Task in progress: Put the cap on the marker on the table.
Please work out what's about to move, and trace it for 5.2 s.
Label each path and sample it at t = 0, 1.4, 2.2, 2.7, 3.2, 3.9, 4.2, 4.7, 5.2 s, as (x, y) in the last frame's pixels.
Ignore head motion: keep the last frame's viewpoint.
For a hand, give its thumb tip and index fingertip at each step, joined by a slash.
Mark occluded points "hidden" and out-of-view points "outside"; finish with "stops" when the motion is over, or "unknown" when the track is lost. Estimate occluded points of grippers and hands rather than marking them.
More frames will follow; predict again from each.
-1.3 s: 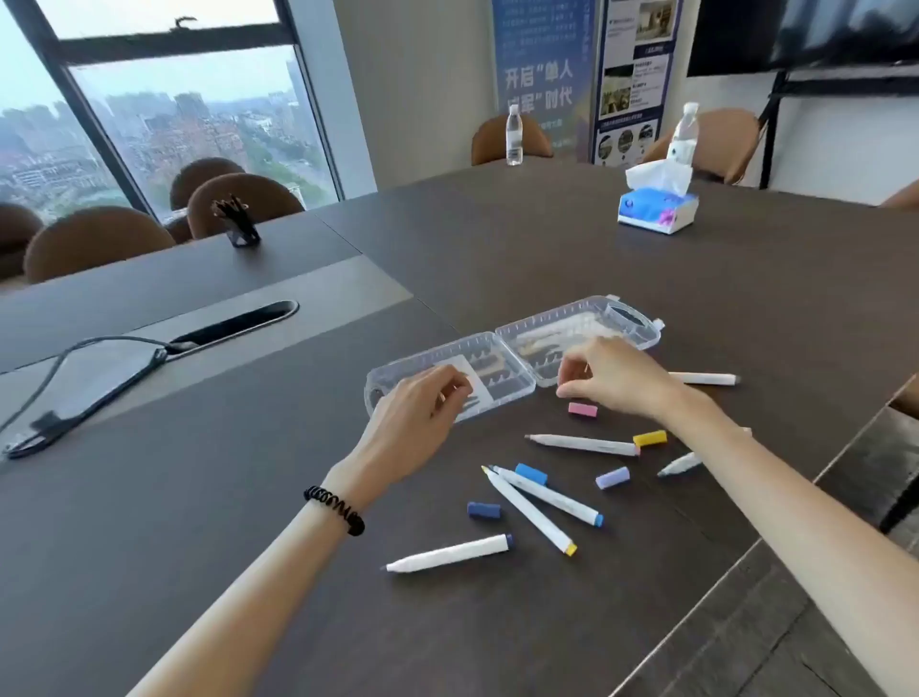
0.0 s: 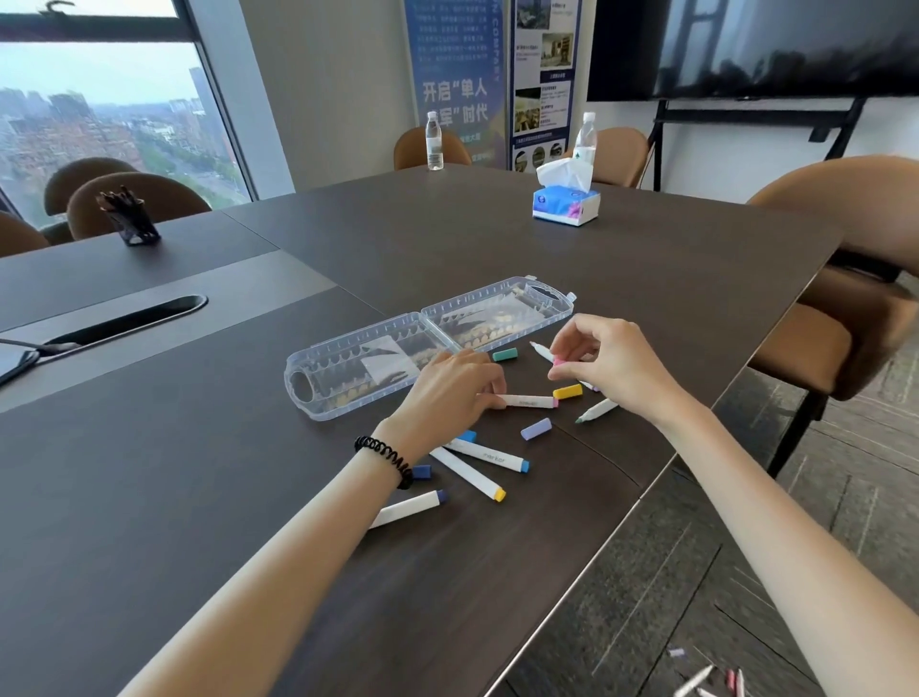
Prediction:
white marker with pink end: (526, 401) (349, 358) (357, 373) (387, 387) (376, 388) (380, 410) stops
pink marker cap: (559, 361) (434, 357) (425, 371) (425, 380) (424, 380) (417, 400) stops
white marker with light blue end: (485, 454) (485, 454) (485, 454) (485, 454) (485, 454) (485, 454) (485, 454) (467, 397) (403, 378)
light blue marker cap: (468, 435) (468, 435) (468, 435) (468, 435) (468, 435) (504, 409) (520, 397) (550, 375) (494, 378)
left hand: (506, 390)/(502, 386) (364, 358)/(371, 355) (375, 372)/(381, 375) (391, 376)/(392, 408) (392, 382)/(388, 394) (413, 403)/(411, 397) (491, 444)/(491, 426) (479, 398)/(474, 394) (395, 369)/(375, 337)
right hand: (549, 378)/(557, 357) (435, 360)/(446, 345) (424, 380)/(417, 366) (421, 383)/(423, 384) (436, 391)/(434, 365) (465, 411)/(466, 396) (509, 389)/(512, 375) (548, 362)/(550, 352) (493, 389)/(493, 371)

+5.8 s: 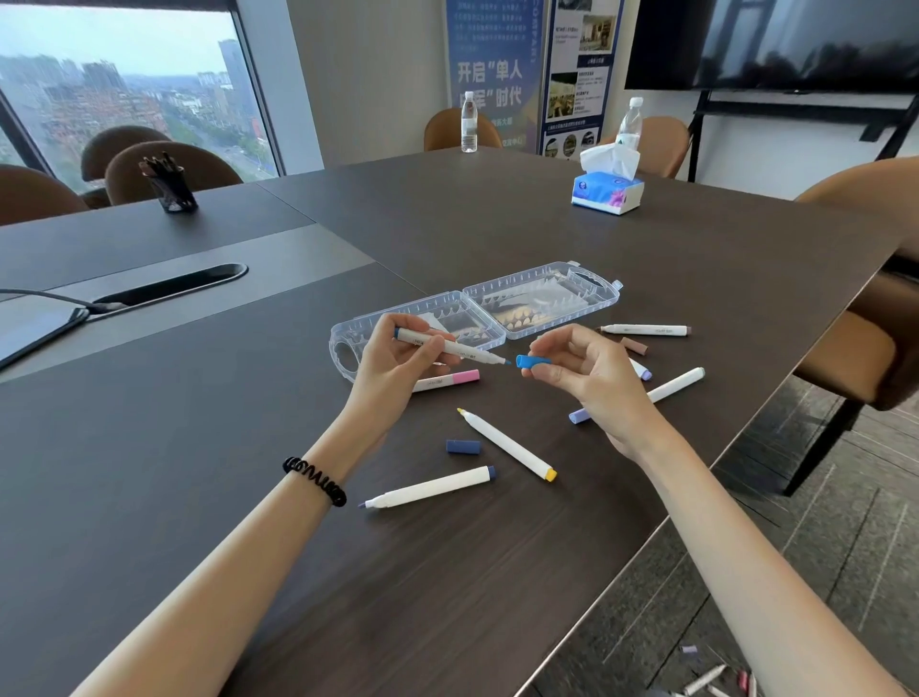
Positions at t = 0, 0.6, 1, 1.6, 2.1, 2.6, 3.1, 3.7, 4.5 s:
white marker with light blue end: (449, 346) (454, 355) (469, 372) (444, 365) (443, 365) (437, 383) (430, 402) stops
light blue marker cap: (531, 361) (519, 368) (515, 369) (491, 360) (478, 360) (480, 372) (476, 379) stops
white marker with navy end: (429, 487) (429, 487) (429, 487) (429, 487) (429, 487) (429, 487) (429, 487) (433, 487) (439, 451)
navy marker cap: (464, 447) (464, 447) (464, 447) (464, 447) (464, 447) (464, 447) (464, 447) (395, 438) (373, 456)
left hand: (436, 342)/(427, 332) (450, 354)/(446, 348) (470, 371)/(455, 380) (447, 362)/(433, 386) (445, 359)/(405, 389) (447, 379)/(434, 382) (467, 433)/(457, 429) (397, 445)/(397, 438) (373, 465)/(378, 458)
right hand: (534, 369)/(534, 351) (516, 378)/(519, 354) (513, 376)/(505, 365) (492, 368)/(483, 364) (482, 362)/(493, 370) (548, 366)/(541, 358) (523, 406)/(519, 401) (444, 469)/(444, 462) (441, 458)/(440, 450)

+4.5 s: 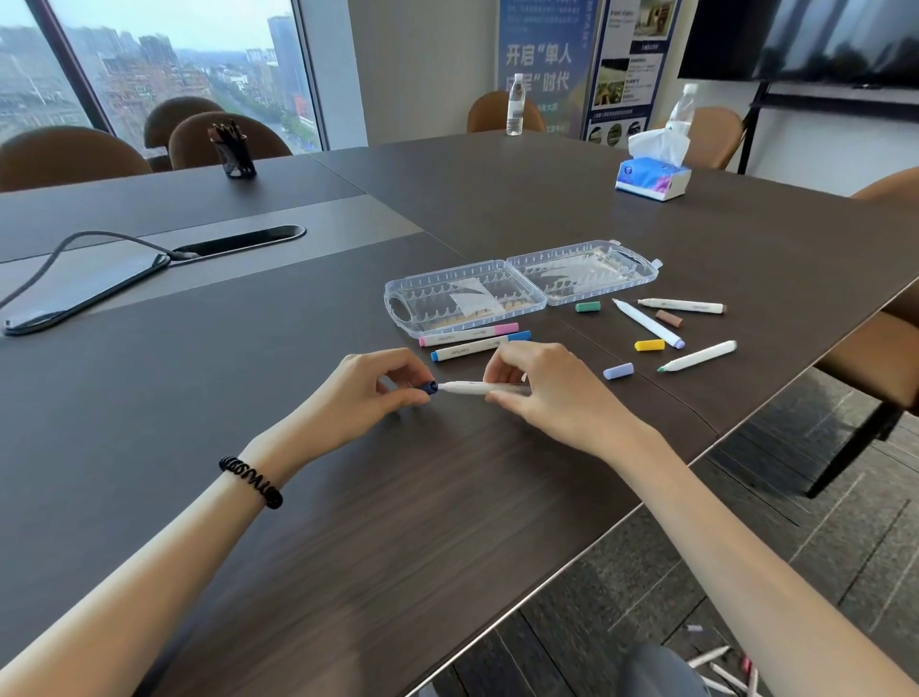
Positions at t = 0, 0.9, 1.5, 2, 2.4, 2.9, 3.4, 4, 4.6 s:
white marker with navy end: (485, 388) (536, 369) (598, 328) (602, 321) (644, 314) stops
navy marker cap: (428, 387) (483, 370) (533, 334) (536, 335) (539, 337) stops
white marker with lavender end: (649, 323) (649, 323) (649, 323) (649, 323) (661, 314) (694, 306) (671, 335) (673, 341) (665, 336)
lavender marker cap: (619, 371) (619, 371) (619, 371) (619, 371) (619, 371) (622, 367) (598, 335) (607, 348) (600, 348)
left hand: (428, 393)/(433, 388) (482, 371)/(466, 389) (534, 337)/(530, 344) (546, 334)/(544, 330) (607, 340)/(599, 343) (632, 362)/(618, 361) (597, 335)/(594, 337) (609, 349)/(607, 346) (601, 347)/(595, 355)
right hand: (488, 393)/(488, 385) (504, 383)/(512, 372) (593, 353)/(588, 332) (652, 312)/(656, 307) (646, 312)/(652, 301) (675, 304)/(672, 292) (653, 345)/(649, 343) (624, 350)/(630, 351) (614, 364)/(628, 354)

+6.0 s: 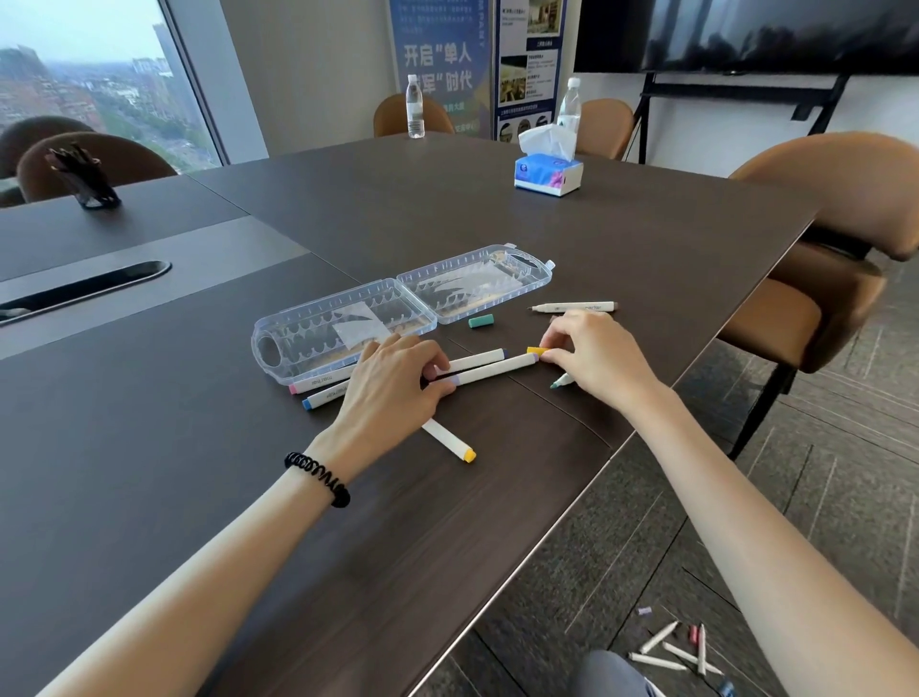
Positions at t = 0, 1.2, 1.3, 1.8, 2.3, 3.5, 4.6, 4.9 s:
white marker with yellow end: (447, 438) (415, 346) (394, 349) (388, 348) (394, 350) (431, 385) (422, 416) (422, 416)
yellow marker cap: (536, 351) (503, 337) (501, 338) (490, 357) (476, 361) (478, 367) (484, 401) (484, 401)
white marker with green end: (563, 381) (563, 381) (563, 381) (563, 381) (563, 381) (563, 381) (579, 340) (569, 328)
left hand: (458, 374)/(447, 368) (405, 358)/(409, 358) (393, 346)/(397, 343) (385, 345)/(385, 332) (390, 348)/(387, 338) (427, 391)/(422, 393) (488, 314)/(480, 306) (493, 309)/(487, 311)
right hand: (544, 348)/(544, 349) (499, 348)/(505, 346) (492, 351)/(498, 348) (484, 362)/(485, 354) (470, 366)/(469, 359) (477, 367)/(476, 359) (579, 339)/(581, 337) (566, 324)/(569, 324)

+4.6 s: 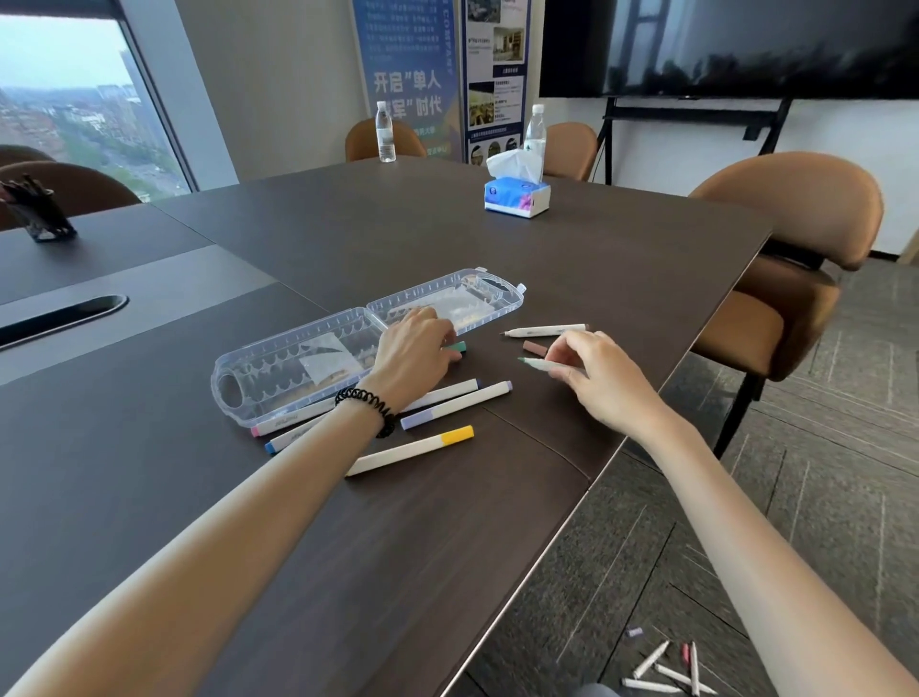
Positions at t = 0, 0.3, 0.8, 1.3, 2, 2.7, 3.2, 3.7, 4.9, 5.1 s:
white marker with green end: (551, 366) (540, 353) (513, 346) (512, 342) (509, 357) (502, 353) (481, 358) (469, 350) hidden hidden
green marker cap: (458, 348) (466, 341) (466, 342) (463, 343) (472, 355) (464, 356) (448, 363) (433, 355) (423, 362) (423, 362)
white marker with brown end: (546, 331) (546, 331) (546, 331) (546, 331) (546, 331) (546, 331) (546, 331) (546, 331) (587, 329) (588, 331)
left hand: (459, 342)/(451, 334) (464, 337)/(458, 339) (461, 346)/(466, 341) (459, 343)/(461, 340) (465, 357)/(468, 353) (457, 362)/(459, 358) (443, 361)/(431, 376) (425, 352)/(418, 363) (536, 344)/(538, 333) (535, 344)/(533, 344)
right hand: (551, 365)/(553, 364) (538, 351)/(541, 351) (511, 345)/(511, 340) (509, 342)/(510, 338) (502, 368)/(497, 358) (496, 364)/(485, 355) (467, 363)/(475, 373) (461, 367)/(464, 354) (597, 340)/(595, 336) (598, 343)/(595, 340)

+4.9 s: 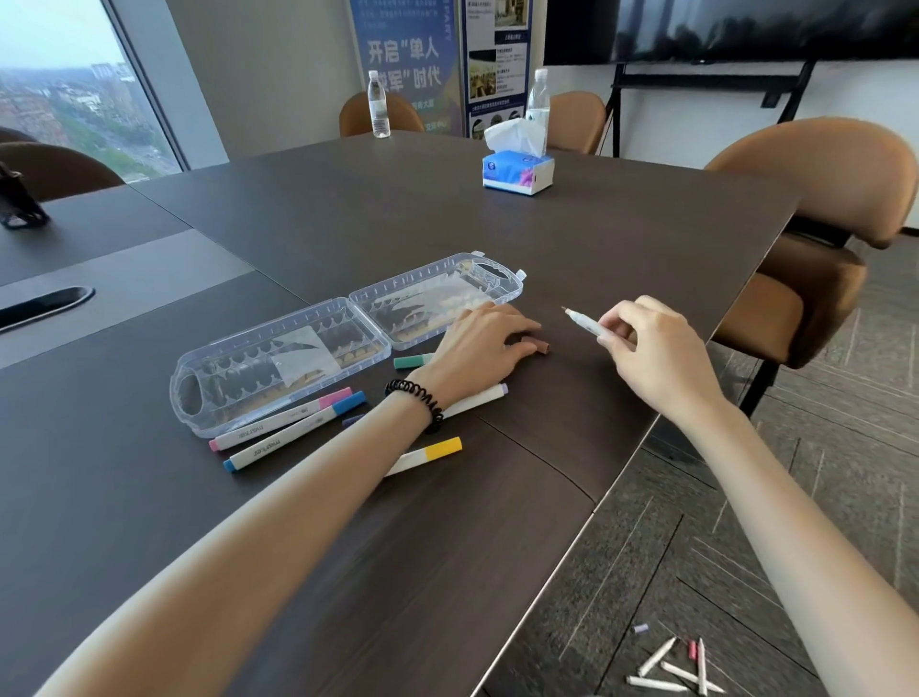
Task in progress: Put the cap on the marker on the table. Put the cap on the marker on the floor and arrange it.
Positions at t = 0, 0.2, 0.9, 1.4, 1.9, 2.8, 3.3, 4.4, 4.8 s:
white marker with brown end: (595, 328) (595, 330) (567, 344) (550, 354) (511, 390) (468, 365) (460, 370) (543, 264) (593, 200)
brown marker cap: (536, 343) (539, 344) (517, 336) (503, 349) (455, 393) (423, 372) (419, 375) (462, 294) (462, 294)
left hand: (536, 339)/(539, 327) (535, 340)/(532, 339) (516, 332)/(511, 335) (491, 345)/(496, 347) (445, 380)/(428, 402) (360, 372)/(372, 368) (359, 376)/(370, 383) (704, 110)/(703, 144) (769, 147)/(770, 177)
right hand: (605, 334)/(602, 330) (606, 339)/(603, 335) (574, 348)/(569, 345) (539, 350)/(541, 351) (486, 399)/(497, 388) (468, 364)/(457, 354) (463, 360)/(458, 362) (834, 91)/(828, 124) (871, 151)/(868, 178)

